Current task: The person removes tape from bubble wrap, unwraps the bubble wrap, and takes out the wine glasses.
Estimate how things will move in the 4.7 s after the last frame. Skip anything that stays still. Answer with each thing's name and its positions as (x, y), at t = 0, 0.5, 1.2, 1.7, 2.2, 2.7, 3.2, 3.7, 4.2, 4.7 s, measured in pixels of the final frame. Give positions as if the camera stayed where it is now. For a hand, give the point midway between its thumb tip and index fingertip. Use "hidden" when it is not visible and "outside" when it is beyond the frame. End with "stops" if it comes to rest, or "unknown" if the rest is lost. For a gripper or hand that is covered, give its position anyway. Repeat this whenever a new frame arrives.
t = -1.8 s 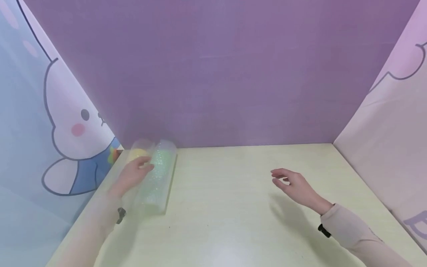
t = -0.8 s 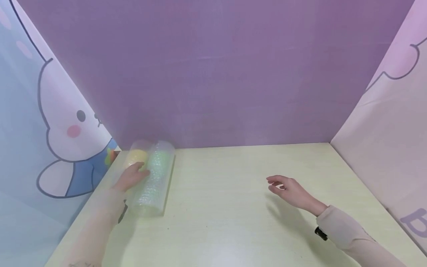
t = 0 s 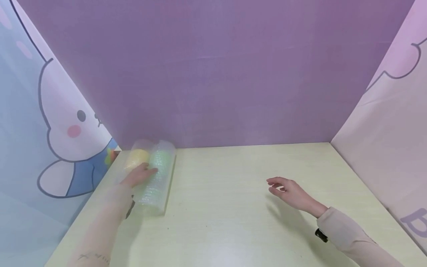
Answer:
green plastic wine glass: (157, 171) (159, 172) (161, 173) (161, 173) (163, 172) (168, 172) (177, 173) (188, 175) (198, 177) (200, 177)
clear bubble wrap sheet: (157, 179) (158, 180) (161, 181) (161, 181) (162, 179) (167, 180) (176, 181) (187, 183) (197, 185) (200, 185)
left hand: (151, 167) (153, 166) (154, 172) (154, 172) (155, 171) (159, 171) (167, 172) (179, 175) (190, 176) (192, 177)
right hand: (266, 186) (265, 186) (263, 188) (262, 189) (259, 187) (255, 184) (251, 185) (242, 184) (228, 179) (209, 177)

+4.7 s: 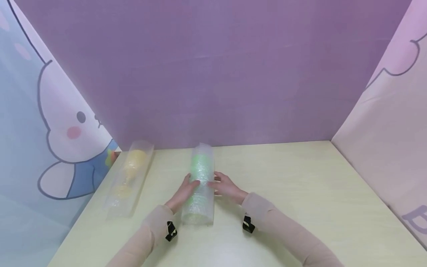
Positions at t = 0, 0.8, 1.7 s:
green plastic wine glass: (201, 177) (213, 178) (229, 182)
clear bubble wrap sheet: (200, 185) (213, 187) (230, 191)
left hand: (192, 177) (206, 179) (222, 183)
right hand: (210, 177) (222, 179) (239, 184)

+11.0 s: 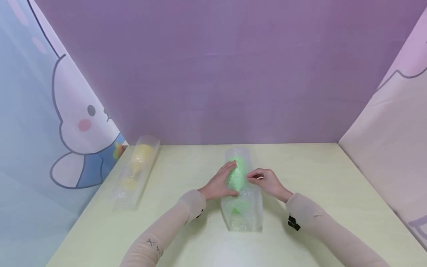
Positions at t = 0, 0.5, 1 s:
right hand: (246, 179) (257, 181) (271, 182)

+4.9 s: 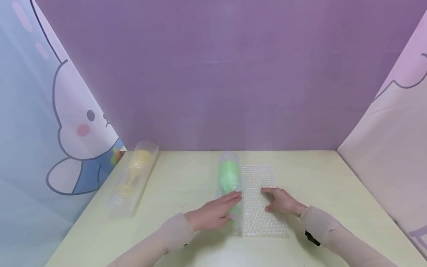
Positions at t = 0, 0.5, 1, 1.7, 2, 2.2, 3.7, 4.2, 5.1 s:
green plastic wine glass: (230, 185) (224, 185) (222, 186) (226, 186) (231, 186) (234, 187) stops
clear bubble wrap sheet: (249, 198) (243, 198) (238, 199) (231, 198) (228, 198) (225, 199) stops
left hand: (236, 207) (214, 205) (198, 201) (181, 200) (173, 202) (169, 204) (182, 191) (181, 196) (183, 199)

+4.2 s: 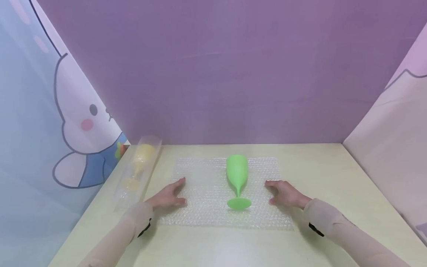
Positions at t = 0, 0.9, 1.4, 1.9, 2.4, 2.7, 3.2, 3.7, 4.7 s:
green plastic wine glass: (238, 180) (238, 180) (238, 180) (238, 180) (238, 181) (237, 181) (238, 180) (240, 178) (252, 164)
right hand: (266, 193) (264, 190) (253, 169) (242, 162) (233, 164) (232, 166) (234, 165) (235, 163) (243, 150)

